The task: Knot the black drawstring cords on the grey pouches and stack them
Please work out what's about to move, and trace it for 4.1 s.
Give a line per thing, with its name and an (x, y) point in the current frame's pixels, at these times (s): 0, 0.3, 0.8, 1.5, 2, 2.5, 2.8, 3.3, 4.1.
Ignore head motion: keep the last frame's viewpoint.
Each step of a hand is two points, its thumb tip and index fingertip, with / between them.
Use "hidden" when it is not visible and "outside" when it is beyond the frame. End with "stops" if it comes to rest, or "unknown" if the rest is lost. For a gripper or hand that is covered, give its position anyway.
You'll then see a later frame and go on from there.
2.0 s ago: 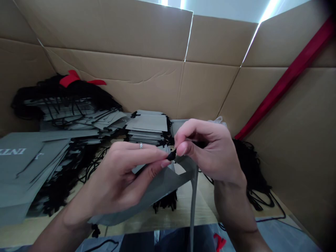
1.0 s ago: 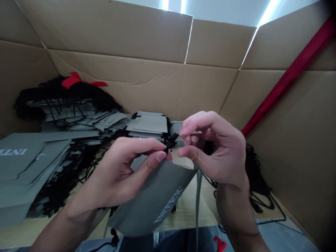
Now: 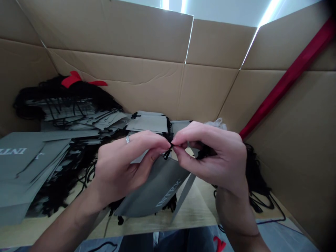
grey INTEX drawstring pouch: (153, 188) (155, 193) (154, 206) (158, 186) (158, 193) (159, 185) (157, 181) (158, 185) (156, 182)
thin grey fabric piece: (185, 193) (185, 193) (187, 199) (201, 207) (200, 211) (201, 200) (194, 200) (193, 200) (190, 203)
left hand: (160, 148)/(170, 150) (155, 148)/(170, 153) (162, 144)/(168, 145) (169, 157)/(169, 174) (164, 165)/(167, 174) (167, 155)/(172, 150) (163, 152)/(170, 148) (159, 152)/(172, 157) (157, 143)/(163, 147)
right hand: (176, 148)/(174, 151) (177, 150)/(176, 154) (175, 147)/(177, 147) (158, 179)/(174, 164) (161, 188)/(173, 155) (172, 152)/(175, 152) (175, 150)/(179, 150) (178, 152)/(177, 157) (173, 149)/(174, 151)

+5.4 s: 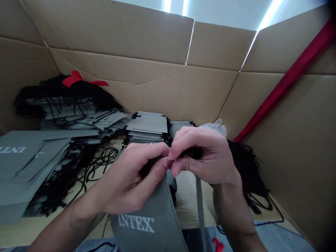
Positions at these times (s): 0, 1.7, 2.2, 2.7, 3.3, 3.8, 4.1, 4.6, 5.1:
grey INTEX drawstring pouch: hidden hidden hidden hidden hidden (102, 210) hidden (123, 171) (134, 172)
thin grey fabric piece: (200, 206) (191, 203) (195, 196) (190, 209) (183, 183) (184, 206) (199, 218) (187, 168) (199, 148)
right hand: (164, 186)/(173, 164) (175, 154)/(182, 154) (163, 187)/(171, 168) (189, 166)/(179, 162) (175, 160)/(178, 146) (156, 169)/(159, 144) (150, 183)/(168, 175) (172, 138)/(165, 137) (166, 156)/(166, 156)

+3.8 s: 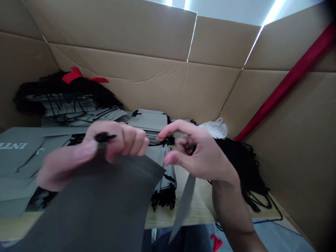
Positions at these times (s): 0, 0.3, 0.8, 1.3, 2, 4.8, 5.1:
grey INTEX drawstring pouch: (100, 206) hidden (109, 173) (130, 171) (136, 180) stops
grey INTEX drawstring pouch: hidden hidden hidden hidden hidden (173, 146) (166, 156)
thin grey fabric piece: (184, 203) (198, 216) (186, 166) (199, 147) (207, 191) (196, 183) (179, 193)
right hand: (155, 167)/(159, 142) (150, 180)/(168, 173) (172, 136)/(165, 135) (166, 154)/(166, 154) (180, 169)/(180, 161) (178, 138)/(176, 142) (172, 148)/(182, 158)

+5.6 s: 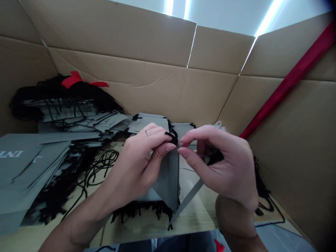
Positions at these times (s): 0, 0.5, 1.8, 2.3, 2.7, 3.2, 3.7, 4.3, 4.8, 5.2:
grey INTEX drawstring pouch: (165, 178) (158, 182) (173, 197) (171, 199) (154, 197) (175, 177) (171, 192) (172, 192) (173, 188) (174, 192)
thin grey fabric piece: (189, 196) (185, 190) (195, 200) (192, 195) (185, 199) (184, 193) (185, 196) (188, 193) (187, 193) (189, 196)
left hand: (174, 144)/(175, 155) (174, 149)/(173, 158) (168, 146)/(178, 156) (170, 154)/(182, 153) (174, 147)/(177, 150) (172, 152)/(176, 152) (169, 151)/(177, 159) (175, 153)/(180, 154) (175, 150)/(178, 155) (180, 154)/(179, 156)
right hand: (178, 148)/(184, 150) (184, 149)/(182, 154) (182, 153)/(185, 153) (183, 150)/(186, 149) (183, 149)/(188, 150) (184, 148)/(186, 149) (184, 150)/(187, 152) (187, 145)/(191, 146) stops

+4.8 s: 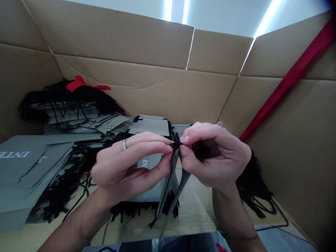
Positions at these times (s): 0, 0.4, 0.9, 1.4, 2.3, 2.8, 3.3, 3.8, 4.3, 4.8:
grey INTEX drawstring pouch: (167, 185) (166, 189) (159, 202) (145, 203) (144, 195) (147, 199) (147, 212) (151, 211) (152, 207) (151, 211)
thin grey fabric piece: (180, 190) (181, 193) (184, 195) (208, 214) (209, 210) (209, 214) (203, 202) (198, 201) (205, 205) (202, 205)
left hand: (170, 149)/(172, 154) (174, 153)/(172, 155) (175, 155)/(173, 158) (178, 159)/(173, 169) (178, 170)/(171, 178) (176, 175)/(170, 188) (175, 164)/(166, 177) (180, 167)/(164, 182) (179, 163)/(171, 179) (178, 164)/(168, 178)
right hand: (181, 146)/(183, 147) (180, 146)/(183, 148) (177, 147)/(179, 150) (169, 174)/(175, 156) (172, 185)/(174, 168) (173, 179)/(177, 174) (173, 169)/(178, 155) (174, 163)/(183, 155) (173, 188)/(178, 157) (171, 176)/(177, 164)

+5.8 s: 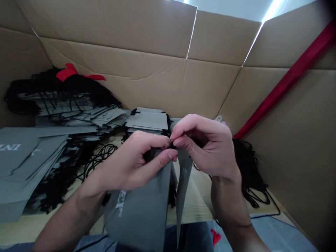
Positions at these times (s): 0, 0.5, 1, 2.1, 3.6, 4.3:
grey INTEX drawstring pouch: (139, 206) (145, 208) (153, 204) (146, 215) (137, 219) (137, 219)
thin grey fabric piece: (183, 185) (194, 192) (192, 191) (192, 195) (200, 199) (195, 199)
left hand: (175, 154)/(166, 167) (175, 156)/(166, 174) (177, 152)/(171, 171) (177, 162)/(158, 179) (173, 156)/(160, 176) (182, 165)/(163, 185)
right hand: (165, 151)/(172, 146) (173, 144)/(180, 144) (168, 162)/(177, 152) (174, 152)/(181, 148) (171, 161)/(173, 145) (186, 173)/(181, 158)

